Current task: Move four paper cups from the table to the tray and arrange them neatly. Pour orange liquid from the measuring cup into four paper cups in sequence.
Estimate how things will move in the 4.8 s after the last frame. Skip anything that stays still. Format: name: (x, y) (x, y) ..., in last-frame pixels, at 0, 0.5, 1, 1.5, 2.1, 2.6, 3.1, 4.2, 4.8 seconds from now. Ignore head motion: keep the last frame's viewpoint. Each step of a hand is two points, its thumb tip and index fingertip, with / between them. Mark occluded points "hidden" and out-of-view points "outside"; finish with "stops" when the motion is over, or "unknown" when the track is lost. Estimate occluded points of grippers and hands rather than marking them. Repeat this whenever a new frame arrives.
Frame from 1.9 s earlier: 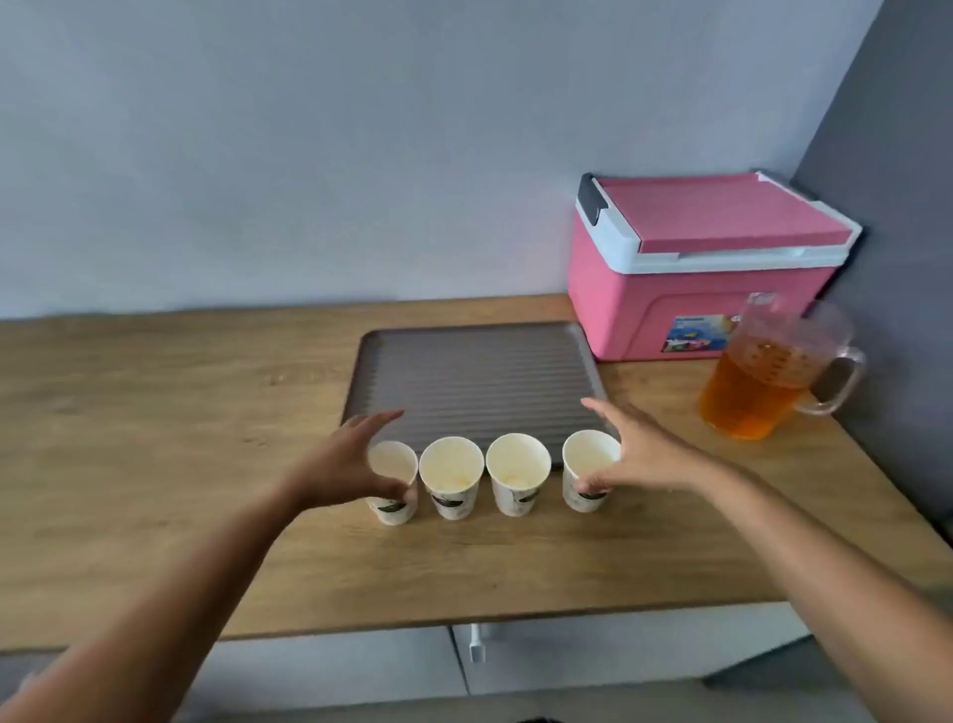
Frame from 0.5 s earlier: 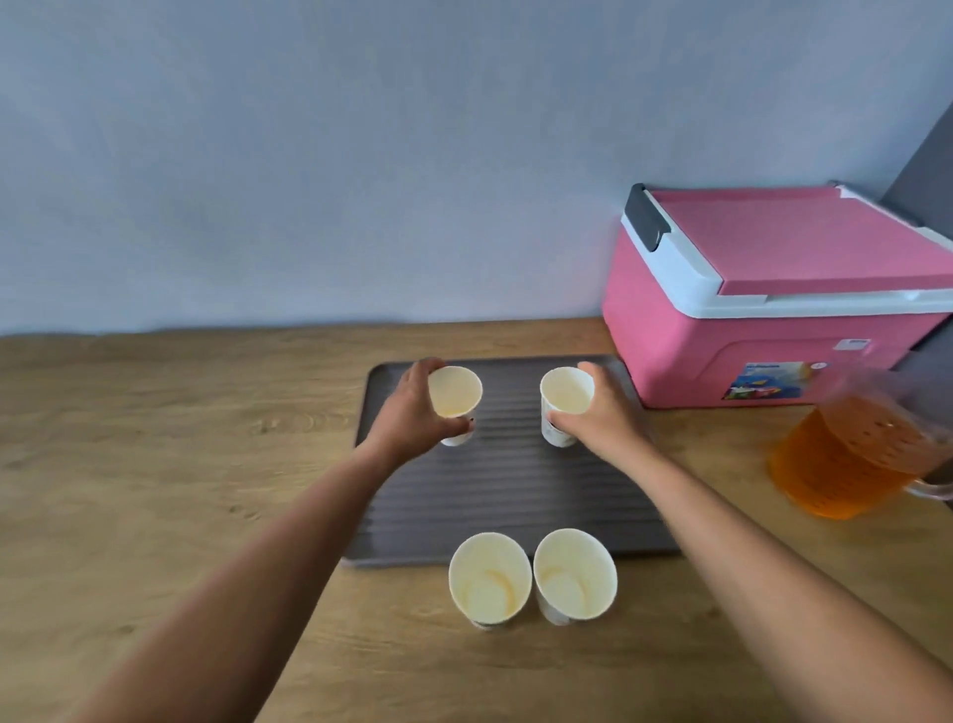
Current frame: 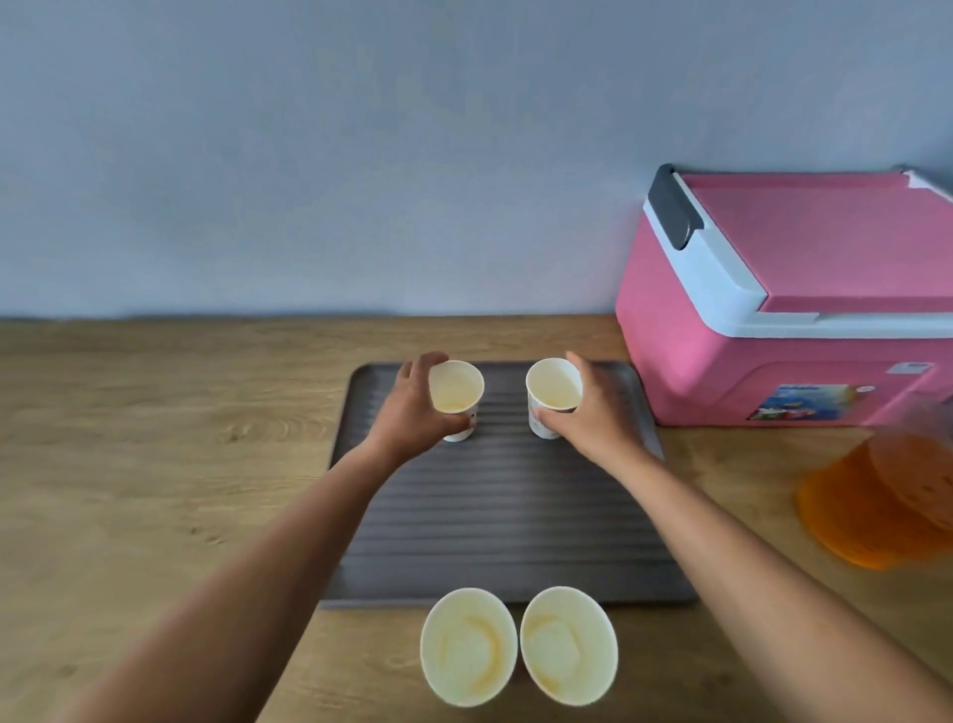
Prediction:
white paper cup: (469, 645) (469, 645) (469, 645) (469, 639) (452, 503) (451, 486) stops
white paper cup: (567, 645) (567, 645) (567, 645) (562, 642) (563, 490) stops
clear plastic measuring jug: (890, 489) (890, 489) (890, 489) (890, 489) (890, 489) (890, 489) (890, 489) (890, 489) (914, 491)
left hand: (471, 420)/(444, 357) (427, 452)/(384, 395) (470, 697)/(456, 554) (484, 718)/(468, 596) (466, 530)/(437, 452) (474, 526)/(431, 434) (491, 547)/(487, 491) outside outside
right hand: (541, 411)/(576, 358) (565, 468)/(614, 392) (566, 708)/(580, 552) (540, 703)/(567, 585) (542, 520)/(573, 453) (541, 524)/(587, 440) (662, 520)/(678, 488) outside outside

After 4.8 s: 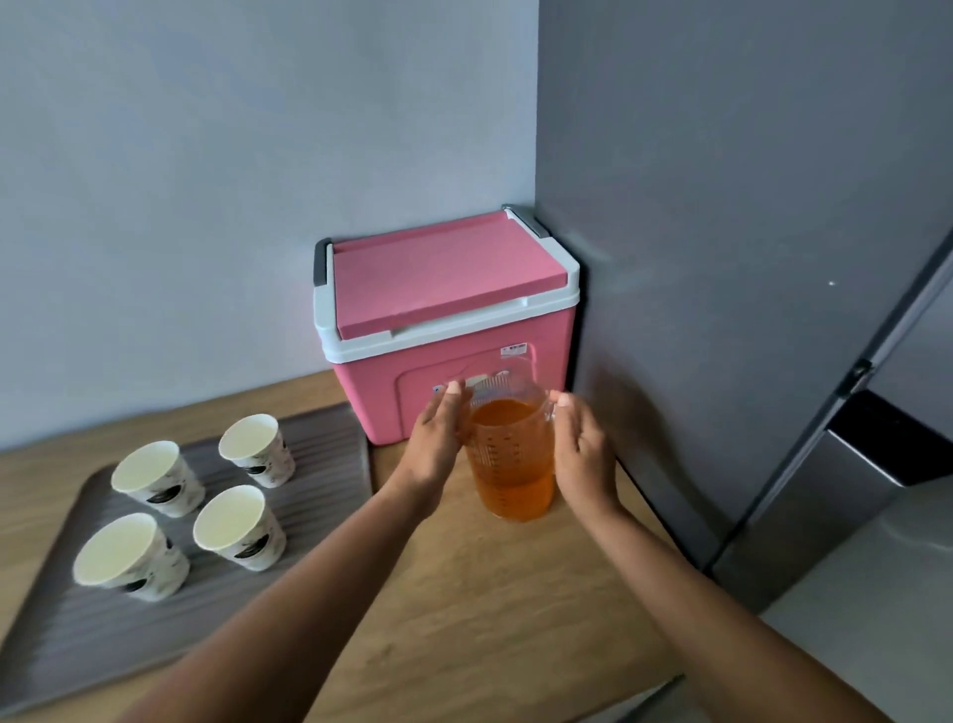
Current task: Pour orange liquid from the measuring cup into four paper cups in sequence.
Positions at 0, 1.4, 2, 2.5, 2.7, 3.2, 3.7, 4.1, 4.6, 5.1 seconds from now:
white paper cup: (241, 528) (243, 525) (220, 507) (227, 521) (227, 524) (230, 529) (235, 531) (236, 534) (239, 536) (243, 540)
clear plastic measuring jug: (509, 443) (348, 491) (352, 482) (352, 486) (355, 483) (356, 486) (359, 488) stops
left hand: (460, 381)/(488, 386) (269, 540)/(204, 492) (238, 526)/(193, 475) (243, 544)/(204, 489) (243, 548)/(206, 493) (248, 555)/(209, 500) (253, 557)/(215, 500) (253, 559)/(217, 503) stops
right hand: (566, 401)/(545, 405) (342, 400)/(334, 407) (315, 397)/(313, 416) (293, 409)/(302, 432) (291, 413)/(308, 426) (283, 420)/(316, 428) (292, 420)/(310, 442) (290, 421)/(316, 447) stops

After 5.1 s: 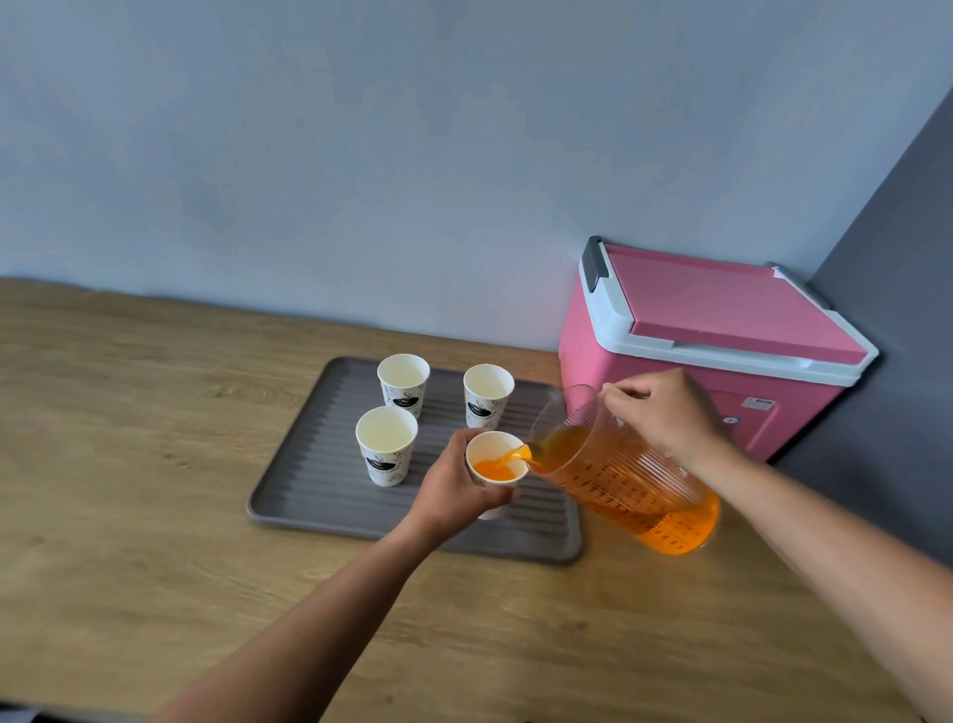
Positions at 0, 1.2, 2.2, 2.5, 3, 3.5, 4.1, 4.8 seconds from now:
white paper cup: (387, 444) (387, 444) (387, 444) (387, 444) (387, 444) (387, 444) (388, 440) (415, 442)
white paper cup: (496, 470) (496, 475) (496, 471) (497, 462) (480, 454) (478, 457) (464, 469) (464, 469)
clear plastic measuring jug: (622, 471) (623, 477) (623, 476) (620, 476) (606, 473) (598, 474) (562, 445) (549, 436)
left hand: (517, 493)/(490, 433) (516, 500)/(490, 441) (515, 496)/(492, 439) (515, 486)/(490, 428) (499, 475)/(472, 424) (503, 485)/(461, 418) (420, 463)/(357, 403) (441, 467)/(401, 404)
right hand: (603, 389)/(614, 418) (599, 392)/(613, 430) (605, 393)/(619, 431) (616, 388)/(620, 426) (642, 379)/(634, 410) (624, 376)/(617, 404) (583, 354)/(580, 385) (541, 340)/(553, 375)

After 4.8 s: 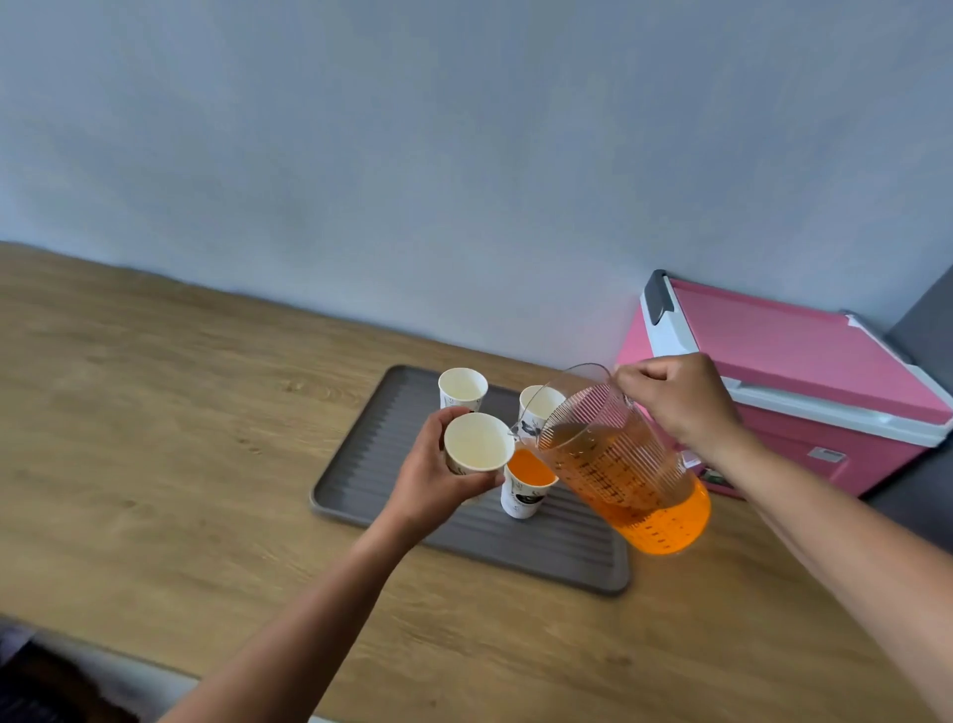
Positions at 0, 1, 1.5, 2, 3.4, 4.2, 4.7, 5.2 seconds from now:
white paper cup: (478, 453) (470, 460) (470, 462) (470, 467) (467, 479) (466, 483) (467, 477) (469, 451)
clear plastic measuring jug: (614, 462) (598, 459) (599, 461) (600, 465) (597, 471) (597, 476) (599, 477) (603, 466)
left hand: (504, 481)/(467, 416) (495, 489)/(463, 422) (499, 494)/(463, 424) (495, 495)/(463, 430) (496, 497)/(459, 438) (494, 504)/(457, 443) (494, 499)/(458, 438) (491, 473)/(460, 415)
right hand: (613, 368)/(621, 403) (569, 368)/(573, 395) (565, 370)/(571, 400) (564, 373)/(575, 405) (557, 379)/(564, 408) (556, 385)/(565, 413) (567, 385)/(574, 412) (608, 369)/(636, 414)

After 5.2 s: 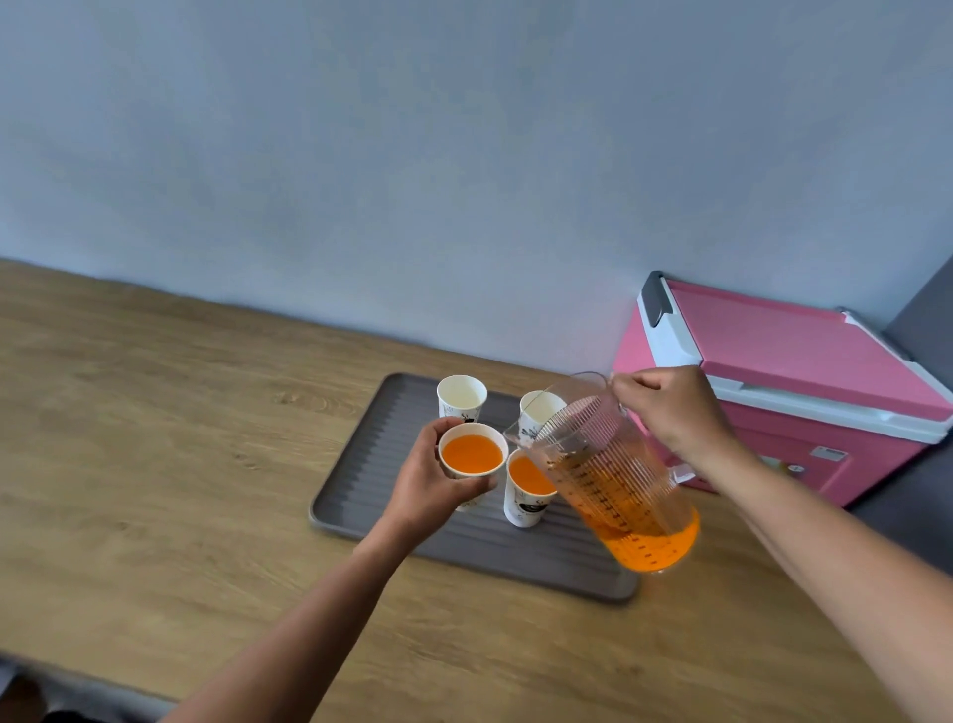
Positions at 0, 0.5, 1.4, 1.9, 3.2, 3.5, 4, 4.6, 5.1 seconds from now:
white paper cup: (472, 462) (446, 457) (451, 445) stops
white paper cup: (541, 417) (541, 417) (541, 417) (547, 418) (552, 396) stops
clear plastic measuring jug: (609, 474) (614, 463) (640, 461) (657, 449) (685, 394) (687, 389) stops
left hand: (494, 484)/(461, 424) (469, 474)/(438, 426) (547, 409)/(523, 363) (564, 442)/(539, 391) (574, 417)/(547, 356) (575, 416)/(547, 358) (576, 420)/(547, 364) stops
right hand: (611, 376)/(641, 420) (647, 374)/(666, 416) (676, 377)/(676, 413) (695, 370)/(688, 404) (662, 304)/(692, 342) (657, 298)/(693, 335) (651, 296)/(656, 329) (650, 301)/(659, 331) (649, 299)/(663, 333)

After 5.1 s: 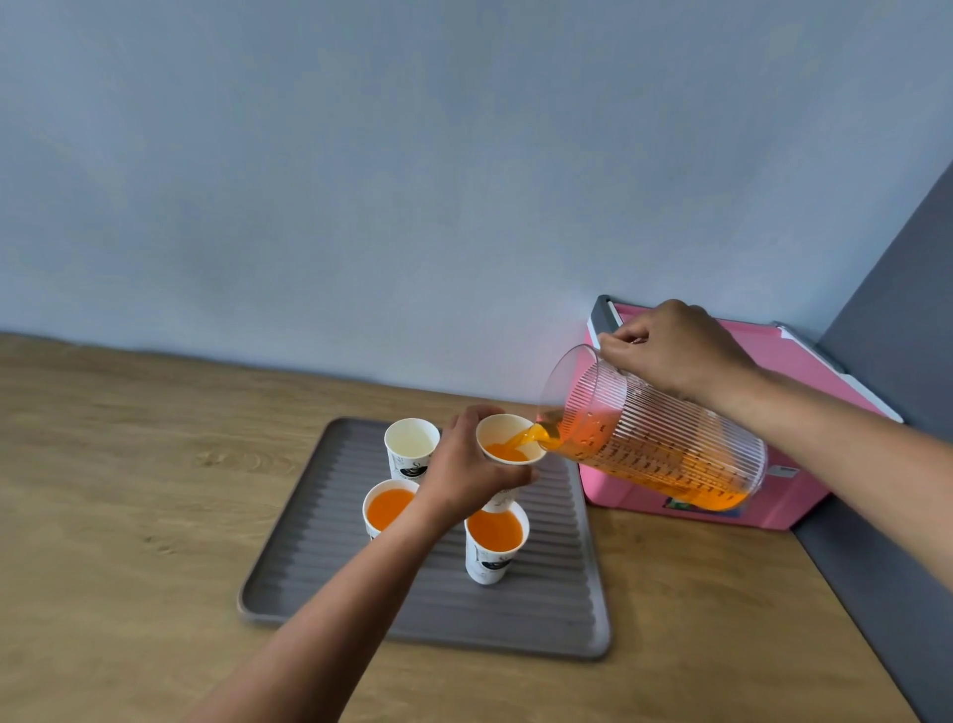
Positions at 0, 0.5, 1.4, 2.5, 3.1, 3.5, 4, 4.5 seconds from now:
white paper cup: (508, 455) (508, 455) (515, 460) (510, 421) (502, 458) (498, 460) stops
clear plastic measuring jug: (652, 432) (654, 431) (659, 438) (647, 453) (656, 486) (642, 479) (595, 456) (556, 434)
left hand: (536, 473)/(503, 411) (539, 472)/(502, 411) (544, 475)/(508, 415) (535, 427)/(503, 379) (518, 470)/(492, 422) (519, 478)/(486, 417) (438, 466)/(392, 401) (423, 453)/(396, 404)
right hand: (602, 338)/(619, 375) (603, 335)/(616, 374) (607, 340)/(623, 381) (688, 357)/(678, 392) (690, 393)/(690, 427) (675, 388)/(672, 424) (615, 361)/(622, 400) (562, 338)/(570, 385)

